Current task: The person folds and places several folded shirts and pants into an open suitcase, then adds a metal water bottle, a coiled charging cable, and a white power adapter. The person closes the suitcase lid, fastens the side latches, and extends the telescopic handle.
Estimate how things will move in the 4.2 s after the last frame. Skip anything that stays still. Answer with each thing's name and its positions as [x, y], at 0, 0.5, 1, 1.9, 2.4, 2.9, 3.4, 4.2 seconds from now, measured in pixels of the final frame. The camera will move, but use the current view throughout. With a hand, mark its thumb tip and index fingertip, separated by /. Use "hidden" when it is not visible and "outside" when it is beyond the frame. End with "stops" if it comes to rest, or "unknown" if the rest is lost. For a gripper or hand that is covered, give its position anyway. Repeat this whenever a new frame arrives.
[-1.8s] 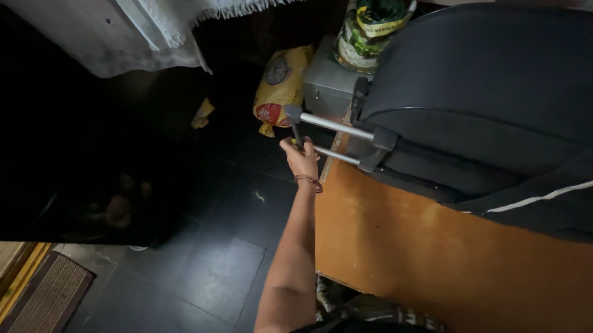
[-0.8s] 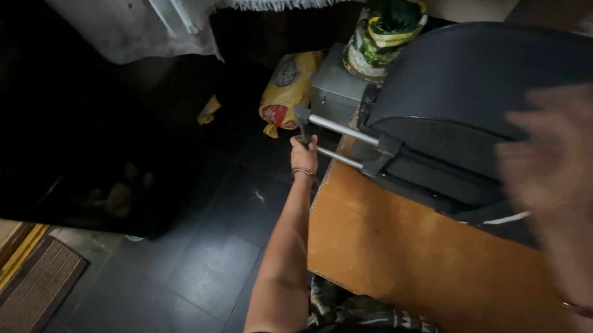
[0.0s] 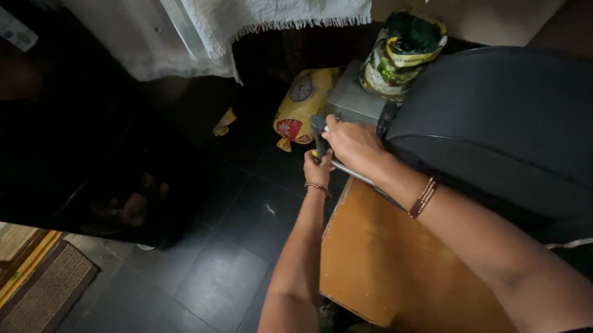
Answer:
black suitcase with telescopic handle: [500, 143] [507, 150] [498, 145] [506, 140] [509, 147] [511, 152] [517, 156] [530, 153]
left hand: [331, 150]/[321, 151] [335, 148]/[321, 147] [330, 137]/[318, 129] [329, 134]/[322, 127] [327, 135]/[317, 125] [325, 152]/[305, 134] [319, 149]/[308, 143] [362, 171]/[348, 159]
right hand: [325, 135]/[337, 129] [321, 136]/[334, 127] [335, 143]/[368, 147] [335, 140]/[324, 107] [331, 148]/[314, 117] [404, 148]/[397, 113] [401, 141]/[395, 112] [390, 146]/[392, 115]

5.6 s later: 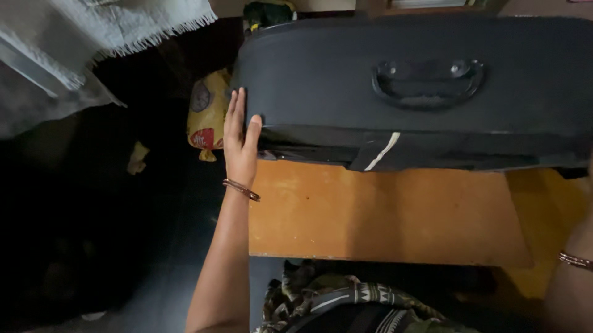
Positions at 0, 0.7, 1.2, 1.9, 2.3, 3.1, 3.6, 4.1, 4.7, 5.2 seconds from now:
black suitcase with telescopic handle: [417, 97] [389, 164] [377, 180] [375, 157] [376, 152] [372, 157] [379, 159] stops
left hand: [257, 116]/[240, 90] [222, 197]/[231, 189] [233, 239]/[241, 221] [229, 202]/[233, 192] [250, 159]/[230, 147] [284, 151]/[270, 128] [318, 157]/[306, 132] [361, 166]/[353, 138] [358, 169]/[351, 141] [357, 168]/[350, 140]
right hand: [582, 100]/[579, 92] [549, 224]/[527, 208] [520, 245]/[504, 226] [532, 196]/[507, 186] [517, 147]/[509, 156] [420, 151]/[438, 129] [402, 150]/[415, 127] [357, 165]/[358, 135] [365, 110]/[366, 88] [370, 184]/[363, 152]

